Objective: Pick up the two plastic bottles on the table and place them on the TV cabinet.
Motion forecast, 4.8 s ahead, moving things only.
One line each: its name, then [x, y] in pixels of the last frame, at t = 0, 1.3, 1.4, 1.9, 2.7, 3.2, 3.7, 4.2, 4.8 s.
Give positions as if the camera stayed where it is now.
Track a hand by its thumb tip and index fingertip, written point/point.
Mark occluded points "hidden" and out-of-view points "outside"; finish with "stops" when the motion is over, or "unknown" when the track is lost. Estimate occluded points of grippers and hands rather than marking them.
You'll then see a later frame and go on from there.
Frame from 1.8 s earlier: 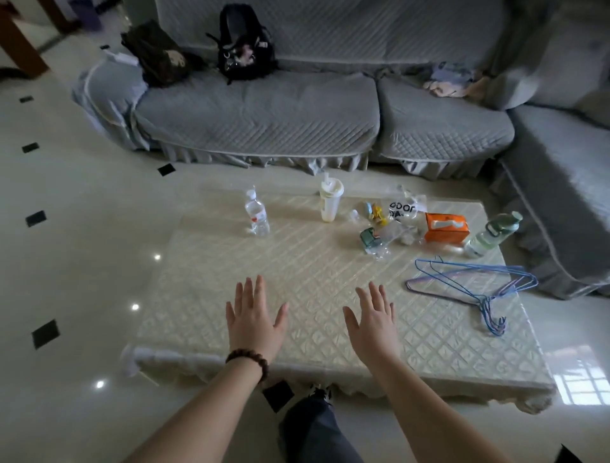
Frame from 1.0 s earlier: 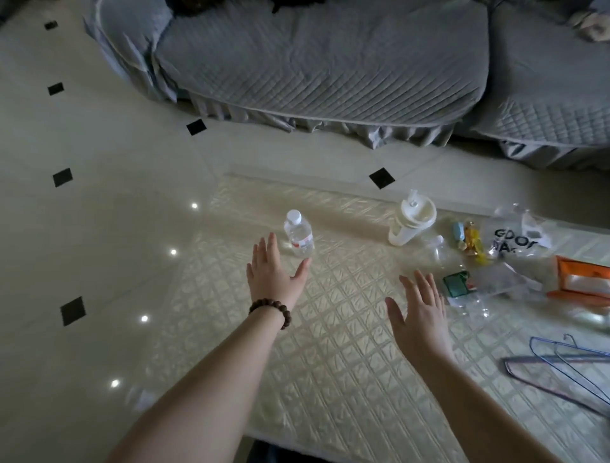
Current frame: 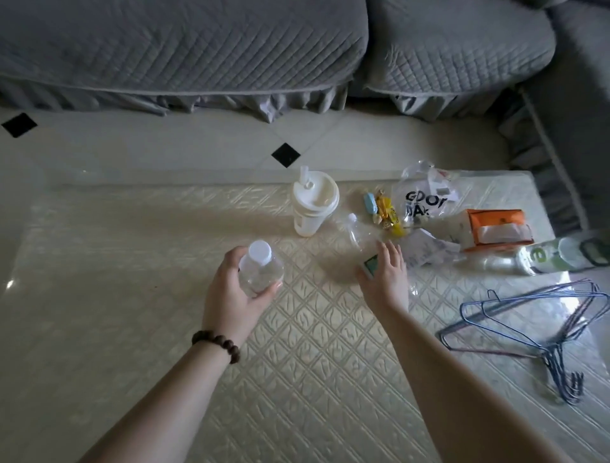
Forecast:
small white-capped bottle with red label: [260, 272] [317, 370] [329, 425] outside hidden hidden hidden hidden outside
taller clear bottle with green label: [372, 256] [525, 386] [564, 452] outside hidden hidden hidden hidden outside
left hand: [281, 285]/[252, 254] outside/[310, 349] outside/[316, 412] unknown
right hand: [358, 263]/[381, 239] [510, 429]/outside outside unknown

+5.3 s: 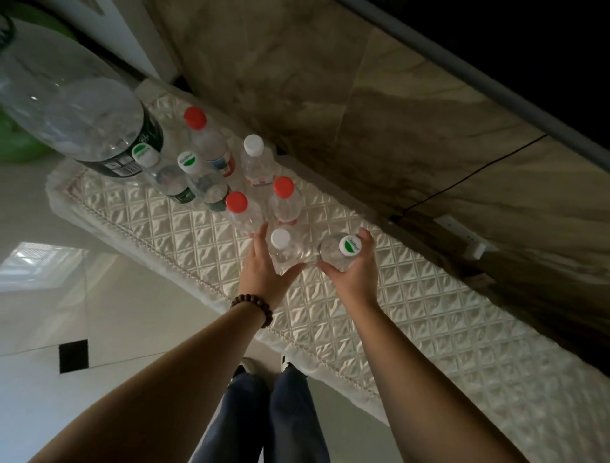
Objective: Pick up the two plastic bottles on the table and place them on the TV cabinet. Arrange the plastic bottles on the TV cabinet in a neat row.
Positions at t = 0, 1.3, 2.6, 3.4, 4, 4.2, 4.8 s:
small bottle with green-and-white cap: [167, 177] [167, 177] [141, 170] [122, 168] stops
small red-capped bottle: [211, 145] [211, 145] [180, 136] [144, 143] stops
small bottle with green-and-white cap: [207, 183] [207, 183] [207, 183] [207, 183] [212, 181] [202, 185] [148, 198]
small white-capped bottle with red label: [258, 164] [258, 164] [258, 164] [258, 164] [258, 164] [258, 164] [205, 160]
left hand: [304, 262]/[265, 222] [37, 223]/outside [126, 151]/[110, 144] [102, 149]/[67, 134] [209, 166]/[190, 156] [199, 170]/[182, 161] [145, 181]/[124, 175]
right hand: [317, 262]/[359, 230] [171, 165]/[197, 122] [179, 122]/[177, 101] [137, 134]/[134, 100] [228, 139]/[228, 110] [242, 154]/[241, 118] [191, 149]/[190, 129]

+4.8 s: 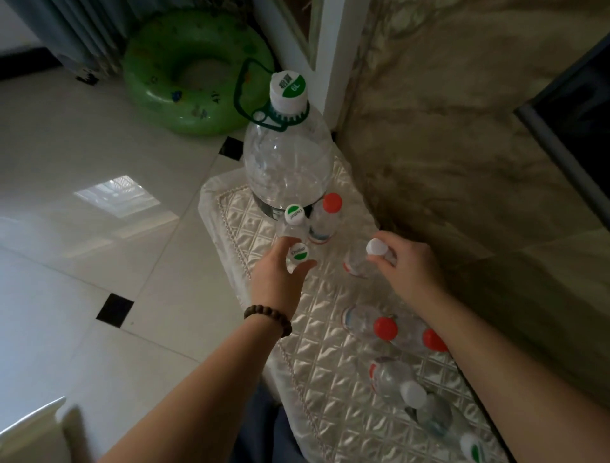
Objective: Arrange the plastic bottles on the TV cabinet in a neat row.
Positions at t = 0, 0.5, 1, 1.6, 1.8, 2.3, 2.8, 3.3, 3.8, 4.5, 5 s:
small white-capped bottle with red label: [393, 381] [393, 381] [393, 381] [393, 381] [393, 381] [393, 381] [393, 381] [393, 381] [393, 381] [340, 342] [339, 332]
taller clear bottle with green label: [439, 419] [439, 419] [439, 419] [439, 419] [439, 419] [439, 419] [439, 419] [439, 419] [439, 419] [397, 343] [371, 319]
small bottle with green-and-white cap: [296, 262] [310, 256] stops
small white-capped bottle with red label: [363, 258] [340, 243] [345, 249] stops
small red-capped bottle: [367, 323] [367, 323] [367, 323] [367, 323] [372, 325] [324, 310] [325, 290] stops
small red-capped bottle: [415, 335] [415, 335] [415, 335] [415, 335] [415, 335] [380, 301] [356, 279] stops
left hand: [315, 260]/[301, 245] [326, 255]/[315, 239] [321, 276]/[305, 245] [395, 356]/[376, 305] [392, 349]/[372, 299] [342, 322]/[322, 292] [338, 300]/[318, 271] [337, 340]/[323, 305] [420, 414]/[393, 341] [363, 358]/[337, 315] [372, 351]/[323, 303]
right hand: [368, 254]/[374, 232] [344, 239]/[339, 222] [361, 264]/[367, 226] [426, 352]/[445, 313] [419, 349]/[443, 309] [393, 307]/[405, 290] [357, 283]/[363, 267] [393, 318]/[409, 279] [446, 438]/[475, 385] [400, 353]/[420, 334] [364, 333]/[381, 299]

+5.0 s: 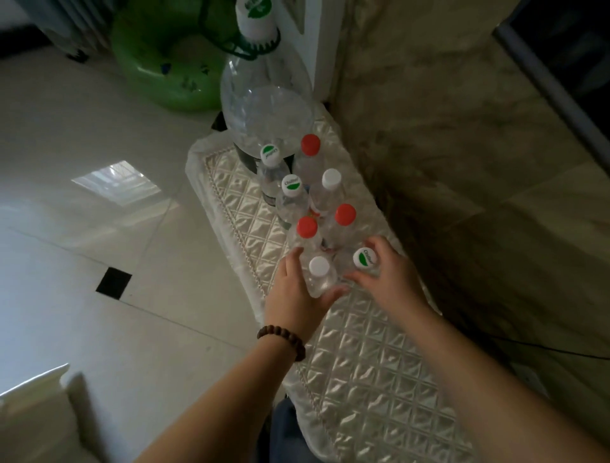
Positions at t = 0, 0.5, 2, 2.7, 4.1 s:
left hand: [349, 285]/[302, 244] [275, 175]/[254, 141] [301, 199]/[293, 178] [307, 227]/[292, 207] [338, 276]/[329, 256]
right hand: [343, 273]/[361, 241] [325, 161]/[339, 138] [320, 187]/[325, 172] [339, 210]/[346, 189] [357, 263]/[365, 246]

